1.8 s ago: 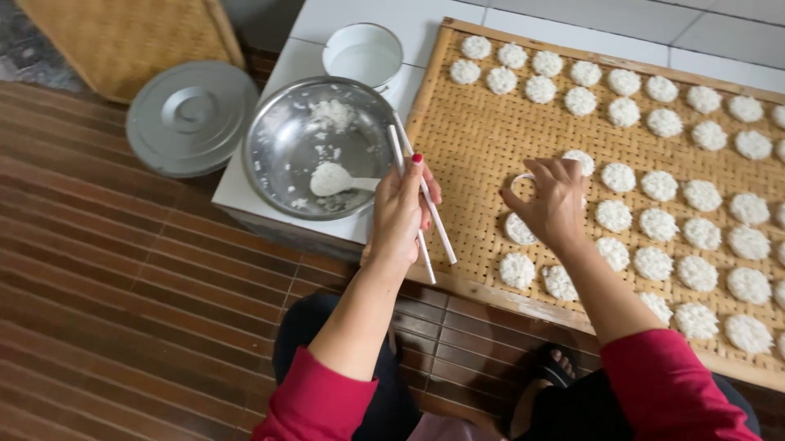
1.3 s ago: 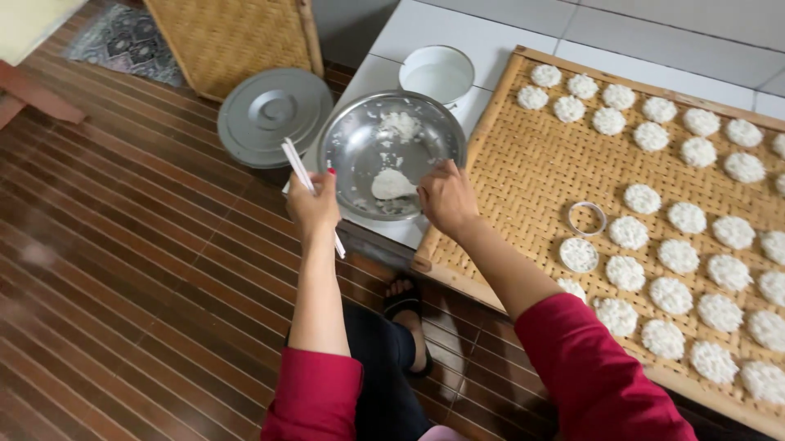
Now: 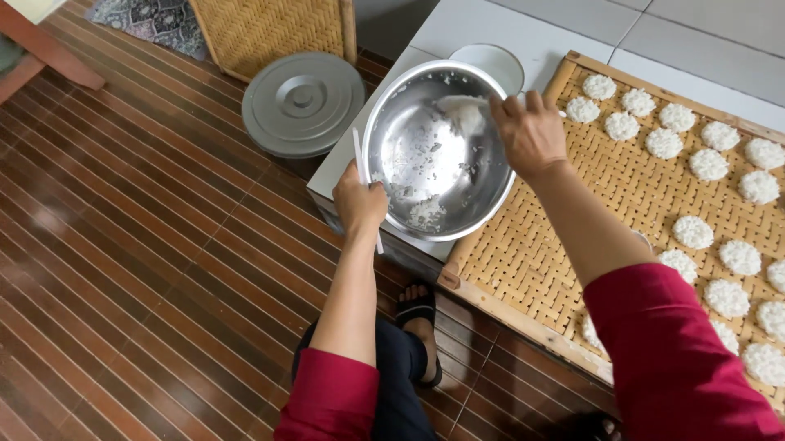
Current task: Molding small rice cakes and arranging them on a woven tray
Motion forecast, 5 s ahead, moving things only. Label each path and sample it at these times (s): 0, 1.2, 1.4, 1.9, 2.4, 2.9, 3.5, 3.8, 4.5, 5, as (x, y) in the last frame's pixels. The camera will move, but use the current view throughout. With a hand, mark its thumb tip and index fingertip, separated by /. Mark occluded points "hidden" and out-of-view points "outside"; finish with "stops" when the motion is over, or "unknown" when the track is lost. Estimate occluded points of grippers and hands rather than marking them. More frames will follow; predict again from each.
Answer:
steel mixing bowl: (439, 149) (443, 144) (443, 146) (440, 145) (440, 147) (433, 152) (434, 157) (431, 158) (442, 175) (442, 175)
white rice spoon: (476, 113) (464, 197) (465, 202) (446, 197) (450, 195) (454, 210) (469, 204) (501, 195) (675, 259) (680, 259)
white chopstick: (367, 191) (372, 187) (371, 187) (370, 187) (370, 190) (364, 193) (366, 196) (366, 201) (483, 216) (523, 219)
white chopstick: (369, 191) (374, 187) (374, 187) (372, 187) (372, 190) (366, 194) (369, 196) (370, 201) (489, 215) (530, 218)
left hand: (380, 188)/(365, 164) (380, 173)/(370, 155) (380, 173)/(368, 157) (380, 173)/(371, 158) (379, 177)/(366, 161) (374, 186)/(358, 169) (374, 189)/(361, 179) (378, 199)/(362, 190) (513, 195)/(507, 202) (556, 198)/(542, 205)
right hand: (509, 115)/(492, 100) (508, 204)/(489, 195) (507, 206)/(486, 195) (488, 204)/(466, 194) (486, 210)/(470, 194) (488, 220)/(470, 207) (509, 225)/(494, 207) (538, 223)/(527, 205) (699, 298)/(694, 275) (712, 296)/(696, 275)

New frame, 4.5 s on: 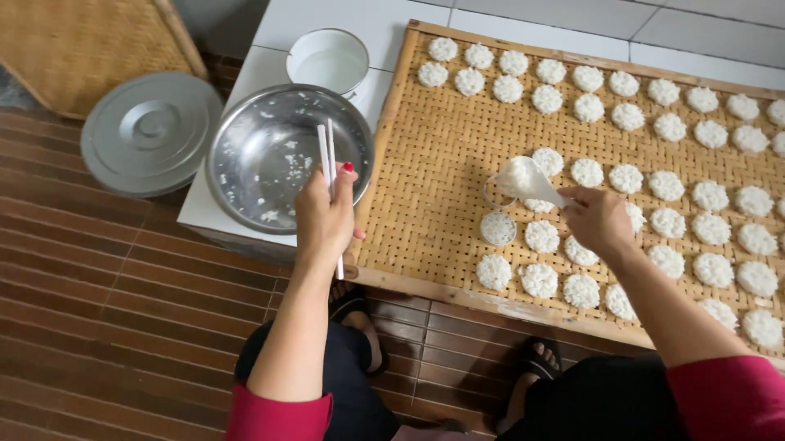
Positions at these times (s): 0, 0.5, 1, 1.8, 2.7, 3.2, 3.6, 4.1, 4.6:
white rice spoon: (536, 185) (533, 185) (535, 184) (532, 176) (416, 203) (341, 222) stops
white chopstick: (330, 198) (367, 192) (373, 191) (369, 191) (317, 188) (439, 237) (451, 199) (464, 214) (466, 210)
white chopstick: (336, 196) (374, 188) (380, 187) (376, 188) (329, 180) (454, 240) (582, 233) (532, 259) (536, 247)
left hand: (348, 171)/(352, 178) (387, 163)/(386, 172) (393, 163)/(391, 171) (389, 163)/(387, 171) (312, 144)/(337, 148) (448, 205)/(465, 214) (457, 181)/(472, 192) (471, 205)/(474, 213) (474, 201)/(478, 213)
right hand: (564, 214)/(557, 195) (568, 210)/(553, 195) (566, 214)/(554, 200) (570, 201)/(557, 189) (347, 213)/(356, 199) (464, 266)/(449, 261) (594, 237)/(576, 229) (537, 266)/(532, 261) (545, 253)/(537, 247)

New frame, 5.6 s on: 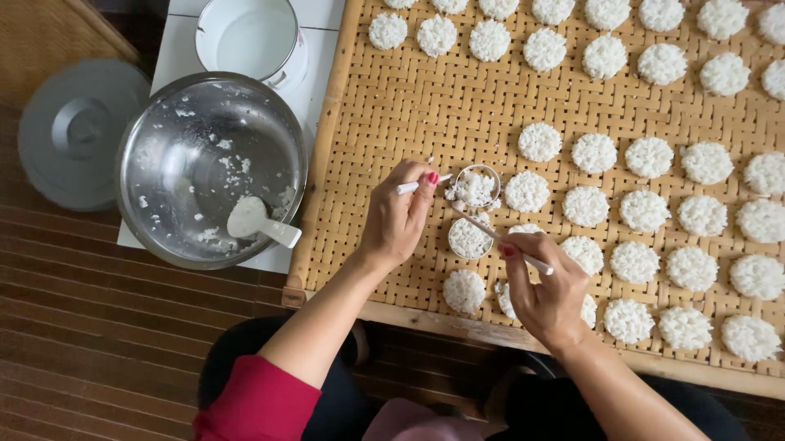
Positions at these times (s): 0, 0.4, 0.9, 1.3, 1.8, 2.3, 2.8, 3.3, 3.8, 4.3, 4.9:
small ring mold: (477, 185) (477, 185) (477, 185) (477, 185) (487, 189) (478, 188) (482, 188) (482, 188) (482, 188) (482, 188) (470, 202)
white chopstick: (422, 184) (423, 187) (428, 182) (429, 186) (430, 185) (429, 188) (450, 204) (468, 213) (467, 212) (447, 197) (366, 145)
white chopstick: (500, 240) (497, 233) (517, 242) (498, 233) (522, 230) (501, 227) (568, 221) (559, 219) (559, 223) (557, 210) (383, 168)
left hand: (430, 174)/(437, 183) (429, 174)/(438, 185) (436, 173)/(444, 180) (438, 177)/(442, 185) (438, 175)/(445, 180) (438, 175)/(444, 182) (466, 196)/(468, 203) (483, 208)/(485, 209) (481, 207)/(483, 211) (466, 189)/(476, 182) (388, 145)/(397, 144)
right hand: (513, 242)/(505, 245) (501, 239)/(490, 237) (527, 239)/(517, 240) (506, 235)/(498, 235) (536, 233)/(525, 232) (511, 232)/(502, 232) (585, 208)/(574, 214) (586, 205)/(565, 218) (589, 203)/(568, 220) (576, 216)/(559, 207) (452, 215)/(451, 180)

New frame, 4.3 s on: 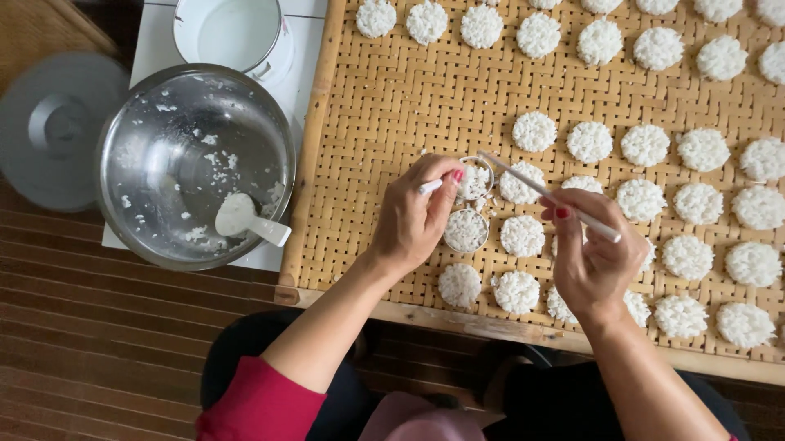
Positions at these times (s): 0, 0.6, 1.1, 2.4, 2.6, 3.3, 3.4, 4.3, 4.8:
small ring mold: (473, 176) (460, 188) hidden (467, 179) stops
white chopstick: (437, 184) (351, 132) (329, 127) (333, 127) (334, 126) (339, 125) (340, 124) (345, 125) (347, 126)
white chopstick: (548, 196) (370, 156) (351, 151) (356, 152) (356, 151) (361, 151) (363, 151) (367, 152) (369, 154)
left hand: (456, 175)/(466, 168) (374, 131)/(383, 130) (350, 126)/(355, 122) (356, 128)/(359, 124) (356, 129)/(362, 125) (361, 129)/(366, 124) (361, 129)/(369, 124) (365, 132)/(372, 127) (368, 128)/(374, 129)
right hand: (567, 201)/(550, 193) (442, 202)/(440, 167) (444, 195)/(441, 189) (475, 173)/(471, 175) (474, 172)/(472, 176) (504, 198)/(494, 199) (494, 208)/(486, 205) (479, 184)/(479, 187) (490, 171)/(474, 178)

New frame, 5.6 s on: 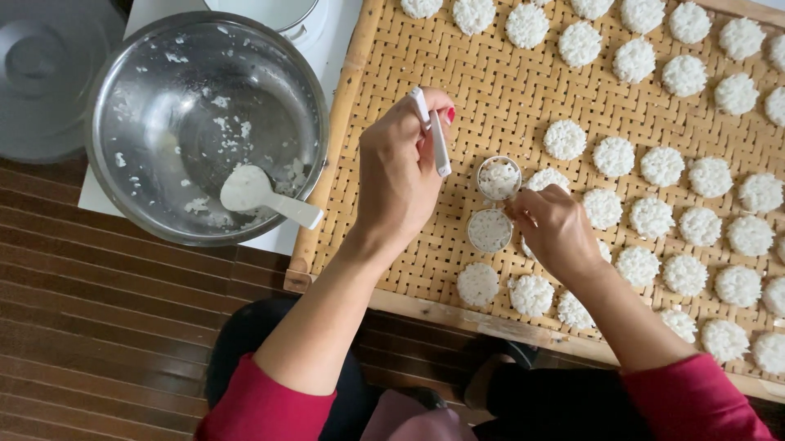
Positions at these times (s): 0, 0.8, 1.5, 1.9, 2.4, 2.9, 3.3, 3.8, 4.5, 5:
right hand: (521, 212)/(518, 213) (520, 211)/(512, 210) (508, 202)/(496, 209) (531, 209)/(527, 213) (532, 207)/(526, 210) (531, 187)/(525, 187) (518, 174)/(510, 179) (524, 179)/(514, 180) (520, 214)/(523, 213) (525, 209)/(529, 209)

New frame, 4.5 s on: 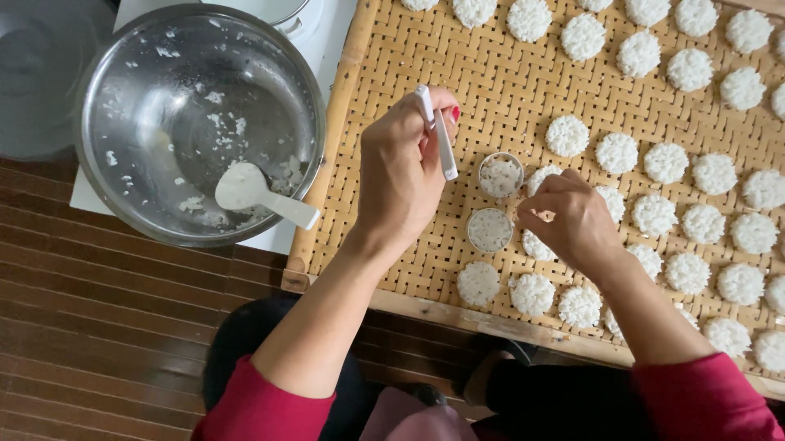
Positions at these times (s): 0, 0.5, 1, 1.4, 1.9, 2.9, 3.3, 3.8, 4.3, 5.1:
white chopstick: (424, 104) (422, 105) (425, 104) (424, 104) (424, 103) (441, 118) (331, 115) (140, 87) (69, 83) (68, 86)
white chopstick: (444, 143) (440, 143) (443, 143) (443, 142) (443, 141) (464, 149) (346, 124) (125, 113) (48, 118) (38, 116)
left hand: (449, 113)/(459, 113) (445, 113)/(454, 112) (446, 111)/(456, 113) (444, 112)/(457, 110) (445, 111)/(455, 107) (443, 119)/(439, 106) (352, 72)/(316, 54) (121, 64)/(122, 38) (19, 63)/(50, 45) (15, 56)/(43, 38)
right hand: (521, 210)/(523, 210) (525, 206)/(530, 206) (510, 201)/(505, 204) (518, 202)/(517, 208) (527, 167)/(514, 177) (503, 160)/(512, 159) outside outside outside outside

